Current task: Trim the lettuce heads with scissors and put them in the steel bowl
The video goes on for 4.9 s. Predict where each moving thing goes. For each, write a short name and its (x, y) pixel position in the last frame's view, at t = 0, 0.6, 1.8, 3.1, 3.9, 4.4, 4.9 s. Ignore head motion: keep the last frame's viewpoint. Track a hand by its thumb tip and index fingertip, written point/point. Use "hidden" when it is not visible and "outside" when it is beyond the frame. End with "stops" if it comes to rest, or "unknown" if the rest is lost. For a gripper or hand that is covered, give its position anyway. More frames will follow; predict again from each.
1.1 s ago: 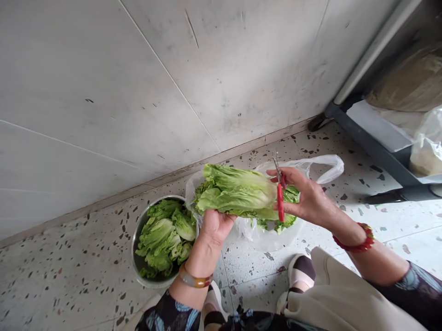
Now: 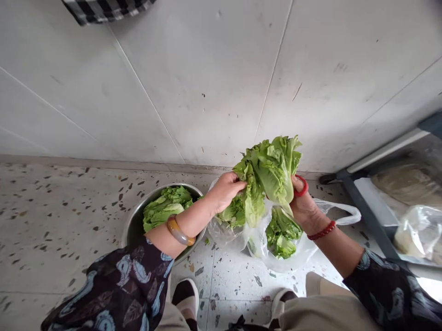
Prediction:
red-handled scissors: (300, 184) (285, 211) (260, 210) (254, 215) (251, 197) (237, 194) (232, 260)
elongated lettuce head: (276, 170) (268, 192) (247, 195) (231, 214) (206, 214) stops
wilted lettuce leaf: (247, 195) (227, 204) hidden hidden hidden hidden hidden
left hand: (250, 184)/(248, 184) (230, 192)/(228, 187) (246, 209)/(252, 196) (222, 234)/(231, 217) (198, 229)/(206, 221) (205, 225)/(209, 218) (206, 225)/(209, 219)
right hand: (288, 175)/(277, 176) (279, 195)/(273, 191) (245, 216)/(256, 203) (240, 227)/(248, 207) (240, 200)/(245, 192) (239, 199)/(240, 188) (235, 268)/(231, 258)

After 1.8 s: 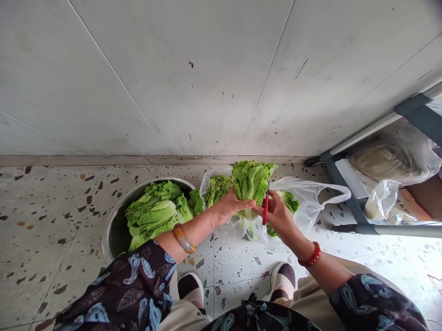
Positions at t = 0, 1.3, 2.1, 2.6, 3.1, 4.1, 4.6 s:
red-handled scissors: (267, 200) (263, 208) (254, 187) (235, 185) (231, 248) (231, 253) (231, 257)
elongated lettuce head: (251, 187) (234, 208) (203, 210) (201, 211) (203, 211) (212, 221) (212, 225)
left hand: (257, 203)/(256, 187) (230, 231)/(234, 211) (198, 228)/(204, 217) (204, 222)/(206, 214) (206, 222)/(207, 215) (201, 247)/(210, 228) (202, 243)/(211, 220)
right hand: (252, 209)/(260, 193) (249, 222)/(255, 199) (242, 192)/(246, 183) (236, 190)/(236, 179) (236, 256)/(230, 247) unknown

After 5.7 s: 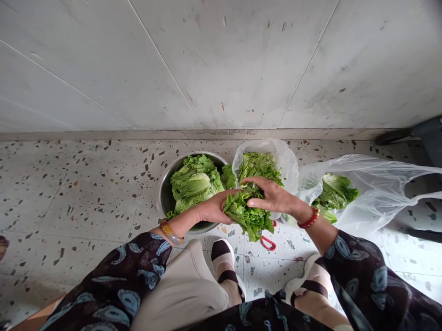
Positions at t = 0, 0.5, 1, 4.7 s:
elongated lettuce head: (249, 211) (247, 211) (250, 207) (237, 195)
handful of torn lettuce tips: hidden (291, 175) (272, 173) hidden
left hand: (236, 224)/(246, 199) (235, 222)/(243, 199) (244, 221)/(246, 180) (231, 188)/(243, 203)
right hand: (247, 200)/(242, 185) (288, 163)/(280, 174) (270, 169)/(271, 167) (269, 160)/(265, 162)

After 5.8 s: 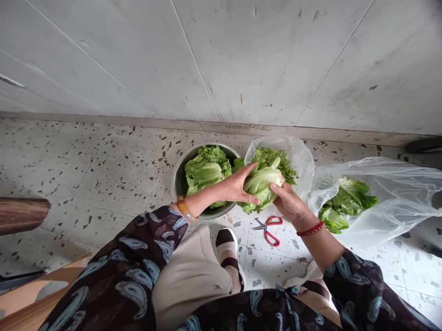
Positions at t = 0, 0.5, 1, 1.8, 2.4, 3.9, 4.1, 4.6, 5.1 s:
red-handled scissors: (267, 229) (266, 230) (268, 232) (266, 193) (270, 195) (284, 196) stops
elongated lettuce head: (262, 187) (226, 174) (210, 164) (223, 178) (235, 192) (250, 190) (250, 193) (251, 196) (256, 198)
left hand: (259, 202)/(260, 164) (227, 171)/(230, 168) (208, 155)/(209, 154) (222, 183)/(226, 170) (236, 200)/(244, 183) (252, 195)/(254, 189) (250, 197)/(253, 190) (249, 200)/(256, 193) (257, 202)/(262, 197)
right hand: (269, 183)/(260, 177) (272, 230)/(265, 224) (276, 227)/(271, 229) (270, 197)/(261, 186) (264, 210)/(261, 186) (275, 202)/(271, 185) (277, 205)/(271, 190) (278, 205)/(272, 186) (279, 201)/(272, 193)

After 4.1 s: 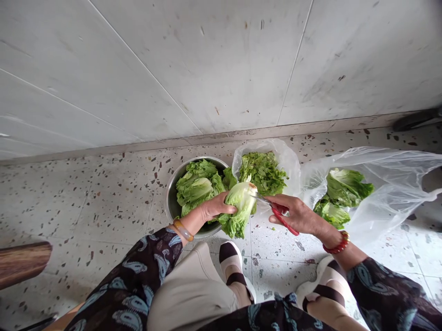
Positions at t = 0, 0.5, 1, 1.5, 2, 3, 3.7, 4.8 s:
red-handled scissors: (274, 207) (274, 207) (275, 207) (275, 206) (273, 203) (280, 188) (268, 206) (262, 205)
elongated lettuce head: (239, 208) (240, 212) (245, 214) (244, 201) (249, 202) (244, 196) (239, 223) (226, 181)
left hand: (238, 213)/(243, 203) (237, 218)/(246, 206) (244, 219)/(252, 209) (249, 210)/(250, 198) (250, 211)/(253, 193) (244, 207)/(245, 179) (236, 234)/(248, 217) (207, 222)/(210, 206)
right hand: (267, 218)/(260, 201) (268, 217)/(260, 197) (267, 214)/(262, 204) (268, 213)/(264, 195) (262, 205)/(264, 198) (271, 184)/(270, 187) (258, 218)/(252, 205) (253, 210)/(255, 204)

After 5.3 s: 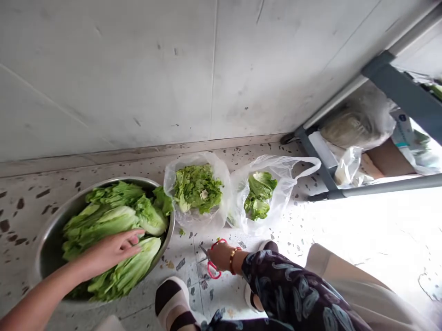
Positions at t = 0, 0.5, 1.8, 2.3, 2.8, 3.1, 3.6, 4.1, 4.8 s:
round leafy lettuce head: (261, 188) (261, 188) hidden hidden (285, 169) (230, 162) (236, 172) (231, 181) (216, 177)
pale lettuce leaf: hidden hidden hidden hidden hidden (193, 164) (170, 200) (172, 202) (173, 205)
left hand: (140, 245)/(143, 234) (177, 217)/(180, 209) (258, 185)/(257, 169) (272, 169)/(263, 154) (259, 162)/(250, 156) (205, 172)/(206, 165) (170, 190)/(178, 185) unknown
right hand: (213, 263)/(211, 256) (238, 222)/(248, 225) unknown

